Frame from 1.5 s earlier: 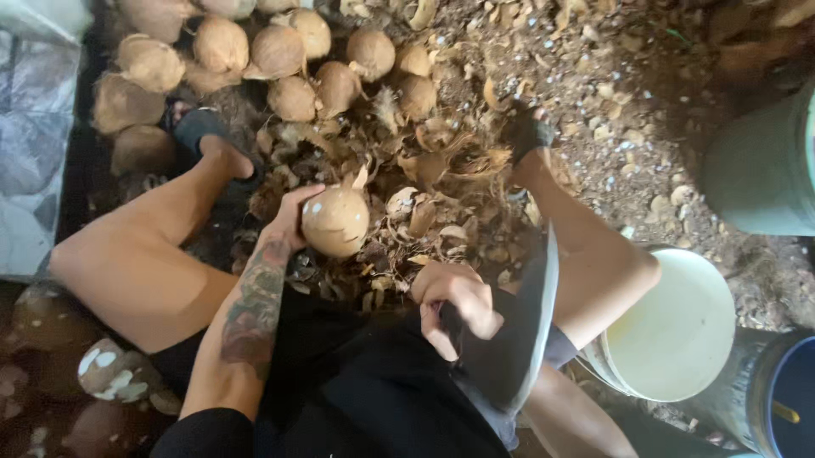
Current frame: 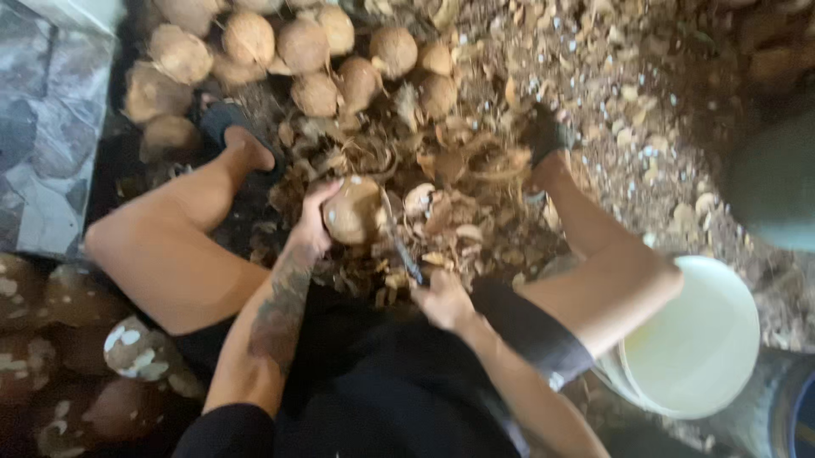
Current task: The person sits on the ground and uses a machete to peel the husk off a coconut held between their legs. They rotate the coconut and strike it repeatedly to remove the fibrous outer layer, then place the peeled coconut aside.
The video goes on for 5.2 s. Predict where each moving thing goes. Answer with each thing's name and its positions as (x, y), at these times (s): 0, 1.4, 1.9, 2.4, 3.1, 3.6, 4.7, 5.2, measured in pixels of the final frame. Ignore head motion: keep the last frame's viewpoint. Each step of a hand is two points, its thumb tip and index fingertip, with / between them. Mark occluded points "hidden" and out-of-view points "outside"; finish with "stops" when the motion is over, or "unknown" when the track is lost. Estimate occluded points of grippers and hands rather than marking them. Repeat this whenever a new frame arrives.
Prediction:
tan coconut with white patches: (353, 211) (343, 192) (348, 181) (352, 195) (355, 202) (356, 202) (343, 194) (341, 181)
curved dark machete: (400, 244) (557, 293) (425, 221) (433, 272) (442, 238) (412, 242) (502, 215) (412, 223)
left hand: (349, 180)/(353, 185) (322, 173)/(335, 167) (318, 167)/(336, 163) (320, 166)/(345, 165) (333, 178)/(352, 165) (344, 173)/(356, 172) (320, 166)/(337, 163) (309, 164)/(335, 163)
right hand: (414, 299)/(423, 302) (437, 315)/(442, 315) (398, 293)/(405, 296) (421, 289)/(422, 295) (433, 279)/(437, 291) (413, 294)/(421, 302) (438, 266)/(438, 284) (417, 284)/(420, 296)

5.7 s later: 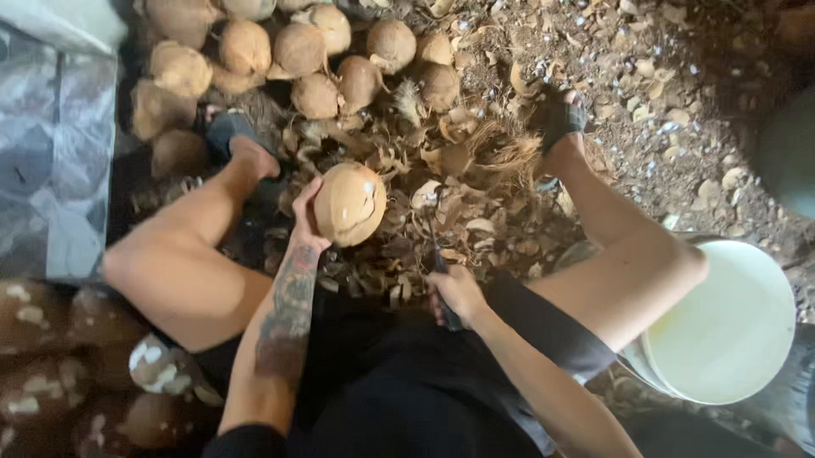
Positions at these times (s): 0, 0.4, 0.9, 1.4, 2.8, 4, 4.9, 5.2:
curved dark machete: (434, 252) (452, 245) (607, 326) (513, 236) (418, 209) (420, 222) (571, 285) (407, 240)
left hand: (321, 157)/(343, 156) (329, 173)/(351, 175) (332, 174)/(356, 175) (334, 189)/(353, 187) (323, 184)/(350, 176) (294, 181)/(318, 167) (318, 178)/(343, 173) (322, 174)/(343, 171)
right hand: (426, 289)/(430, 299) (452, 322)/(456, 317) (443, 292)/(444, 287) (438, 287)/(443, 294) (400, 282)/(399, 284) (430, 287)/(432, 292) (416, 290)/(422, 289) (410, 290)/(422, 304)

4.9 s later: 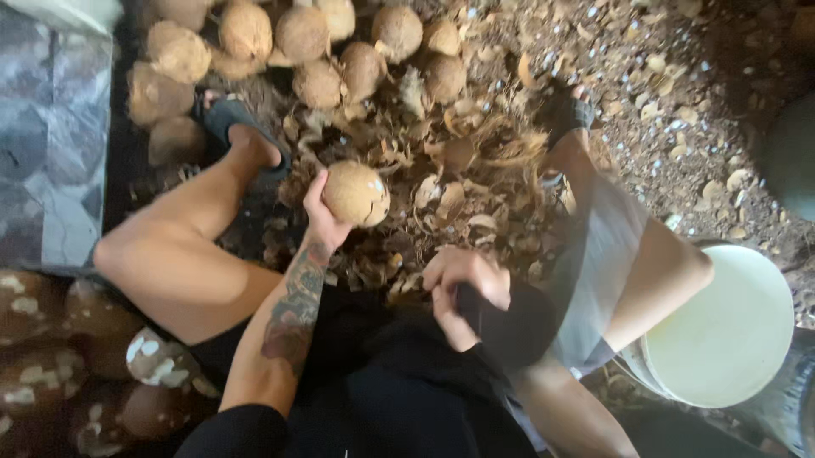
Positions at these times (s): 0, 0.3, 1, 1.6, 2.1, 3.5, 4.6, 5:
curved dark machete: (579, 293) (412, 238) (652, 310) (512, 225) (422, 241) (427, 249) (397, 242) (455, 218)
left hand: (322, 174)/(347, 168) (326, 170)/(347, 166) (308, 170)/(338, 164) (316, 172)/(343, 165) (328, 185)/(346, 174) (314, 176)/(345, 170) (334, 174)/(353, 179) (316, 158)/(346, 149)
right hand: (420, 292)/(427, 292) (414, 289)/(425, 303) (442, 307)/(446, 310) (431, 279)/(433, 294) (414, 301)/(423, 311) (426, 291)/(432, 298) (424, 295)/(426, 292) (421, 314)/(428, 307)

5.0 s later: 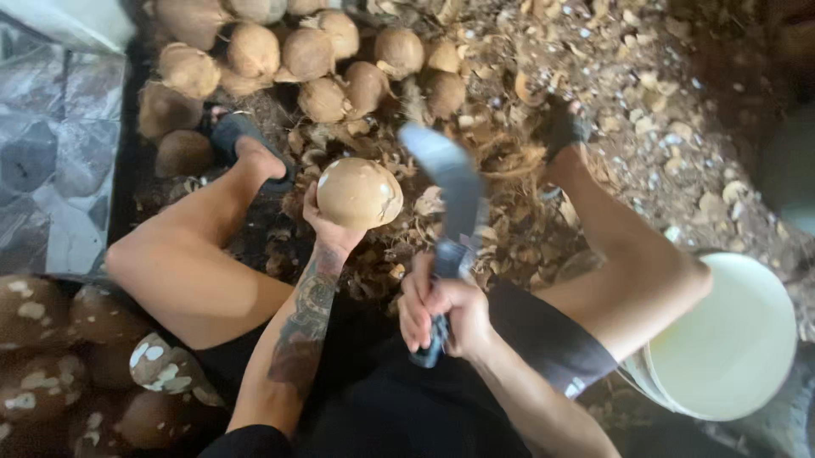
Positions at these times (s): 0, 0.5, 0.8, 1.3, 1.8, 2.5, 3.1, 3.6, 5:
tan coconut with white patches: (358, 193) (348, 192) (345, 202) (347, 188) (353, 192) (360, 199) (340, 187) (402, 184) (760, 297)
curved dark machete: (458, 216) (420, 251) (507, 230) (440, 227) (436, 252) (418, 249) (538, 241) (649, 287) (677, 389)
left hand: (320, 162)/(349, 155) (291, 179)/(312, 165) (306, 187)/(336, 177) (308, 191)/(338, 176) (303, 186)/(330, 176) (328, 183)/(344, 174) (305, 181)/(330, 169) (377, 161)/(408, 166) (782, 323)/(790, 291)
right hand: (425, 311)/(433, 304) (412, 289)/(422, 319) (433, 294)/(439, 307) (434, 266)/(436, 281) (426, 290)/(429, 307) (422, 301)/(430, 313) (442, 314)/(455, 315) (562, 355)/(583, 360) (634, 423)/(632, 422)

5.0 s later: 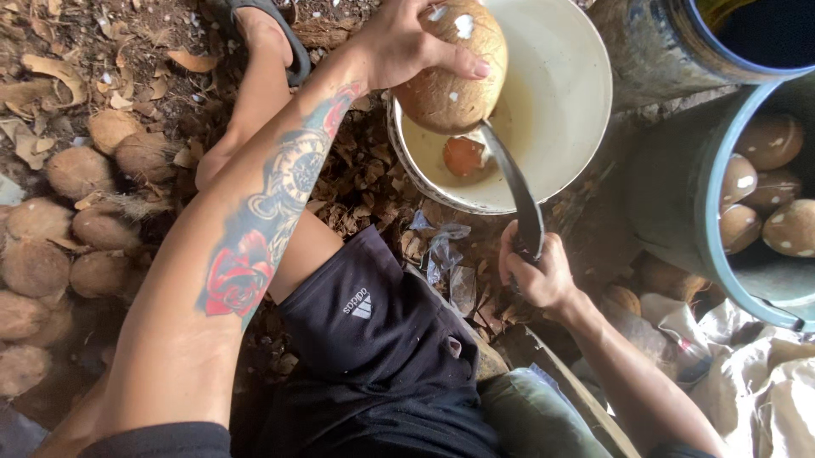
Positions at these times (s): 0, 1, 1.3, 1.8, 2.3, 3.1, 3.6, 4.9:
tan coconut with white patches: (451, 66) (466, 71) (477, 75) (479, 78) (482, 79) outside outside (142, 368)
curved dark machete: (520, 197) (518, 205) (521, 205) (521, 208) (524, 210) (560, 164) (186, 369) (217, 321)
left hand: (481, 77)/(478, 16) (511, 111)/(492, 4) (522, 123)/(512, 13) (524, 128)/(523, 19) (525, 136)/(531, 37) outside outside (69, 411)/(111, 353)
right hand: (510, 268)/(506, 271) (497, 264)/(490, 266) (494, 263)/(488, 264) (492, 264)/(487, 265) (493, 265)/(488, 265) (548, 284)/(558, 313) (224, 395)/(218, 409) (257, 346)/(266, 341)

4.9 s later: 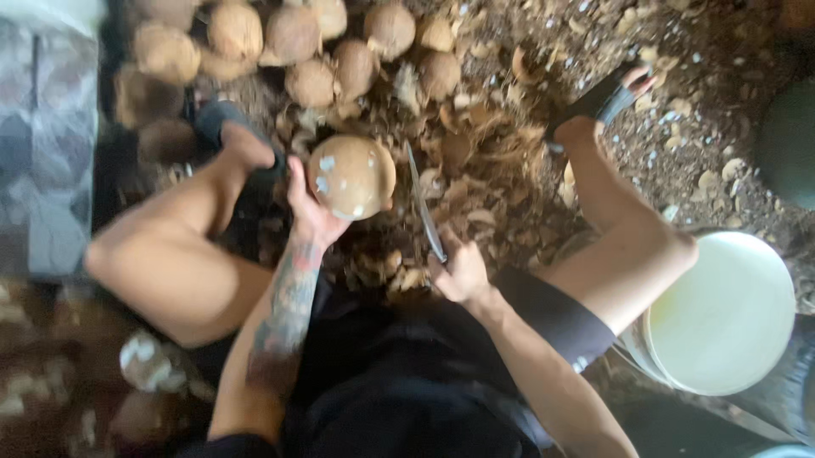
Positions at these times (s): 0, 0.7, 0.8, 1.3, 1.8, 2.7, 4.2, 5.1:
curved dark machete: (425, 214) (403, 210) (423, 205) (413, 211) (405, 216) (427, 216) (385, 228) (409, 228)
left hand: (295, 145)/(338, 143) (322, 147)/(347, 152) (316, 145)/(346, 147) (306, 158)/(333, 160) (310, 159)/(338, 162) (314, 152)/(355, 156) (319, 144)/(357, 150) (328, 151)/(355, 158)
right hand: (430, 259)/(433, 262) (420, 261)/(420, 251) (428, 253)/(430, 242) (418, 263)/(426, 249) (415, 270)/(420, 249) (420, 260)/(430, 255) (405, 280)/(404, 263) (413, 264)/(416, 249)

